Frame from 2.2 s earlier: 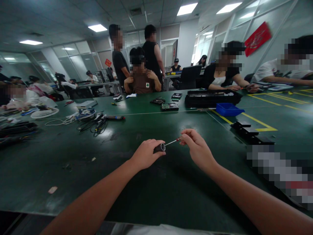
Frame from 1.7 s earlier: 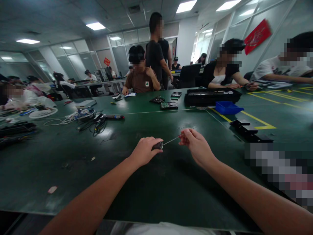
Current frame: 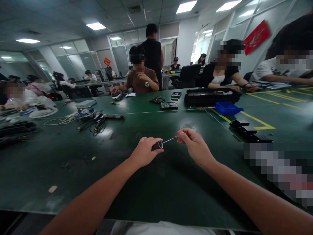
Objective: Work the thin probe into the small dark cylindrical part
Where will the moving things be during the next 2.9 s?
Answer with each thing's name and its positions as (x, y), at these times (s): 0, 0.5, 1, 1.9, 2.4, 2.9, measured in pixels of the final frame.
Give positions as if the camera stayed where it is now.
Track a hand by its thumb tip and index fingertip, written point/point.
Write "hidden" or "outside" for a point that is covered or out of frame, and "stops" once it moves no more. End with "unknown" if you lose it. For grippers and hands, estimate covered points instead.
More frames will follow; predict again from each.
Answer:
thin red-handled probe: (175, 138) (177, 137) (176, 140) (180, 136) (182, 134) (181, 134)
dark cylindrical part: (157, 146) (156, 147) (158, 148) (154, 141) (164, 148) (160, 142)
small round insert: (161, 144) (160, 147) (162, 148) (169, 150) (170, 149) hidden
left hand: (163, 150)/(163, 140) (160, 152)/(162, 143) (162, 153)/(164, 144) (157, 138)/(158, 135) (171, 152)/(170, 148) (167, 145)/(164, 144)
right hand: (180, 132)/(178, 133) (182, 129)/(180, 134) (179, 133)/(177, 137) (185, 129)/(182, 134) (187, 127)/(185, 131) (186, 128)/(184, 131)

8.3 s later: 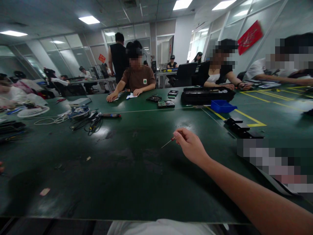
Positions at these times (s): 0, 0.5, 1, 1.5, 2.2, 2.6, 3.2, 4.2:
dark cylindrical part: hidden hidden hidden (131, 134) (150, 144) (152, 143) (153, 145) (153, 146)

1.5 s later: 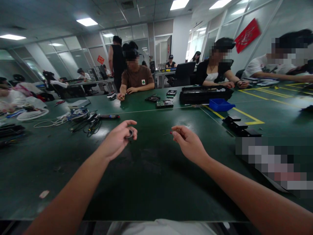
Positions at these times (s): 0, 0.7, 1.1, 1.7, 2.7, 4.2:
thin red-handled probe: (171, 134) (172, 140) (168, 138) (168, 139) (169, 141) (169, 136)
dark cylindrical part: (129, 134) (149, 144) (151, 143) (151, 145) (152, 146) (151, 143)
small round insert: hidden (150, 144) (154, 142) (154, 144) (155, 145) (155, 141)
left hand: (131, 135)/(136, 124) (150, 150)/(152, 135) (155, 148)/(157, 139) (155, 149)/(159, 140) (156, 150)/(159, 141) (156, 147)/(157, 135)
right hand: (173, 133)/(171, 130) (174, 133)/(172, 133) (173, 135)/(170, 131) (171, 136)/(173, 139) (172, 135)/(168, 135) (174, 131)/(172, 132)

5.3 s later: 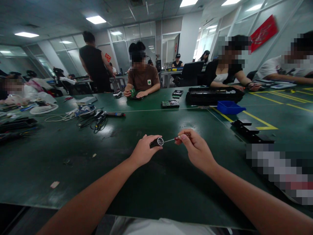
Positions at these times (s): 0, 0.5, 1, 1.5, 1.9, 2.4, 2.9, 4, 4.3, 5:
small round insert: (160, 142) (160, 142) (161, 143) (161, 145) (162, 146) (160, 146) (161, 145) (163, 145) (163, 147) (169, 153)
right hand: (181, 135)/(178, 136) (178, 136)/(179, 139) (178, 134)/(184, 145) (179, 137)/(175, 137) (178, 136)/(174, 136) (177, 137)/(173, 137) (179, 136)/(175, 133) (183, 131)/(180, 134) (179, 134)/(178, 136) (181, 134)/(180, 137)

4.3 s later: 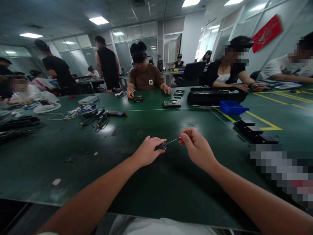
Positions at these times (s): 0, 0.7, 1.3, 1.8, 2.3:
dark cylindrical part: (160, 146) (161, 145) (163, 150) (169, 150) hidden
small round insert: (164, 146) (170, 152) (170, 152) hidden hidden
left hand: (164, 151)/(167, 140) (165, 149)/(167, 140) (171, 152)/(169, 151) (172, 154)/(171, 151) (140, 129)/(142, 127)
right hand: (181, 133)/(179, 135) (183, 133)/(181, 136) (186, 131)/(184, 134) stops

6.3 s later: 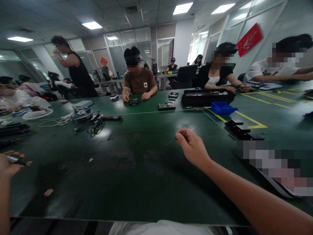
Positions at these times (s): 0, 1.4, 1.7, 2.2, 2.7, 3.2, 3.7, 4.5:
dark cylindrical part: hidden (68, 137) (115, 132) (155, 145) (156, 146) (157, 149) (155, 146) (154, 145)
right hand: (177, 134)/(176, 136) (177, 134)/(176, 137) (178, 134)/(176, 136) (179, 135)/(175, 134) (175, 138)/(173, 138) (175, 136)/(175, 142) (175, 137)/(171, 139) (173, 138)/(169, 140)

